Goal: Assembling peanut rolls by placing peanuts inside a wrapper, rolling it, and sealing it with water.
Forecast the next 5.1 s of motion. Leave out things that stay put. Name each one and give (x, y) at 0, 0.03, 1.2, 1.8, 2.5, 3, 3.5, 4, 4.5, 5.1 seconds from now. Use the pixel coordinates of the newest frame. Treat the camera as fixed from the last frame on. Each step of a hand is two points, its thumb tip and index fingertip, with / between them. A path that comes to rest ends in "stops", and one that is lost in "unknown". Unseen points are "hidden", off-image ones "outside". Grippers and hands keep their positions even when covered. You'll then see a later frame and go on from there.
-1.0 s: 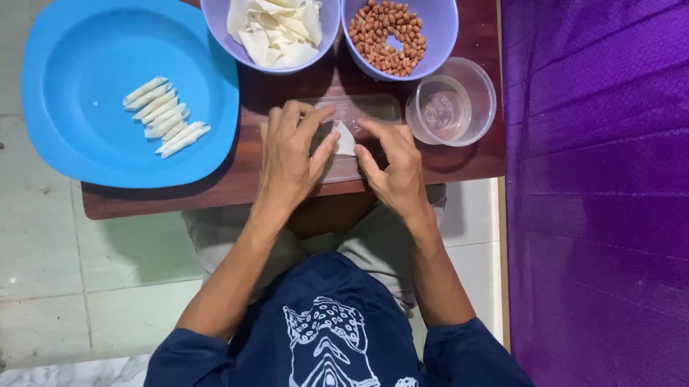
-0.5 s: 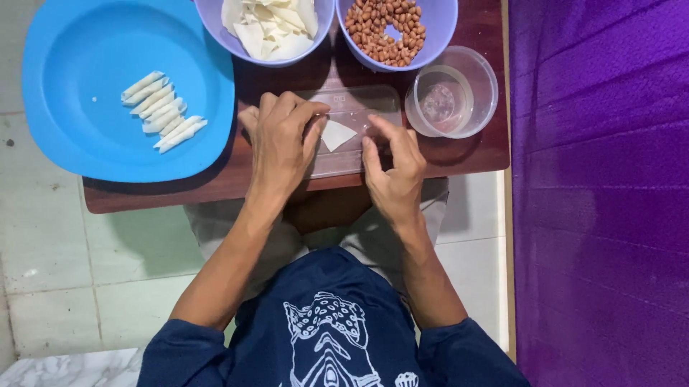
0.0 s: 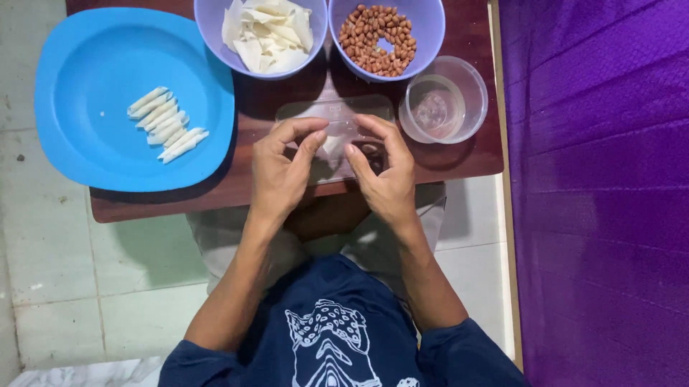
small white triangular wrapper: (333, 147) (334, 148) (334, 148) (332, 137) (335, 149) (339, 155) (337, 148) (343, 136) (353, 146) (342, 137)
left hand: (325, 131)/(328, 125) (324, 131)/(327, 124) (323, 148)/(326, 135) (317, 137)/(323, 129) (320, 140)/(332, 131) (332, 140)/(340, 134) (320, 138)/(327, 124) (328, 144)/(338, 134) (298, 131)/(310, 114) (337, 151)/(324, 103)
right hand: (346, 145)/(358, 114) (344, 147)/(355, 115) (342, 158)/(359, 126) (340, 144)/(355, 105) (349, 144)/(354, 105) (346, 151)/(345, 120) (353, 144)/(355, 115) (347, 139)/(355, 105) (349, 131)/(354, 95) (358, 121)/(354, 92)

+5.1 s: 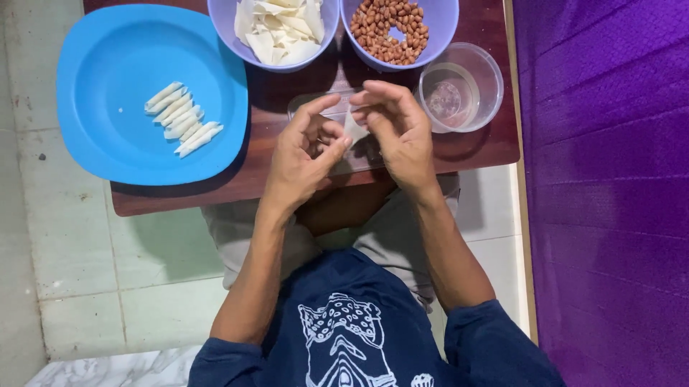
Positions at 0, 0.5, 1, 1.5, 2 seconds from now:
small white triangular wrapper: (354, 128) (339, 137) (346, 134) (352, 132) (352, 132)
left hand: (349, 142)/(336, 95) (333, 124)/(332, 103) (343, 138)/(338, 133) (374, 61)/(365, 22) (365, 58)/(371, 26)
right hand: (370, 111)/(366, 82) (353, 133)/(358, 100) (351, 133)/(355, 120) (374, 51)/(360, 0) (407, 18)/(395, 11)

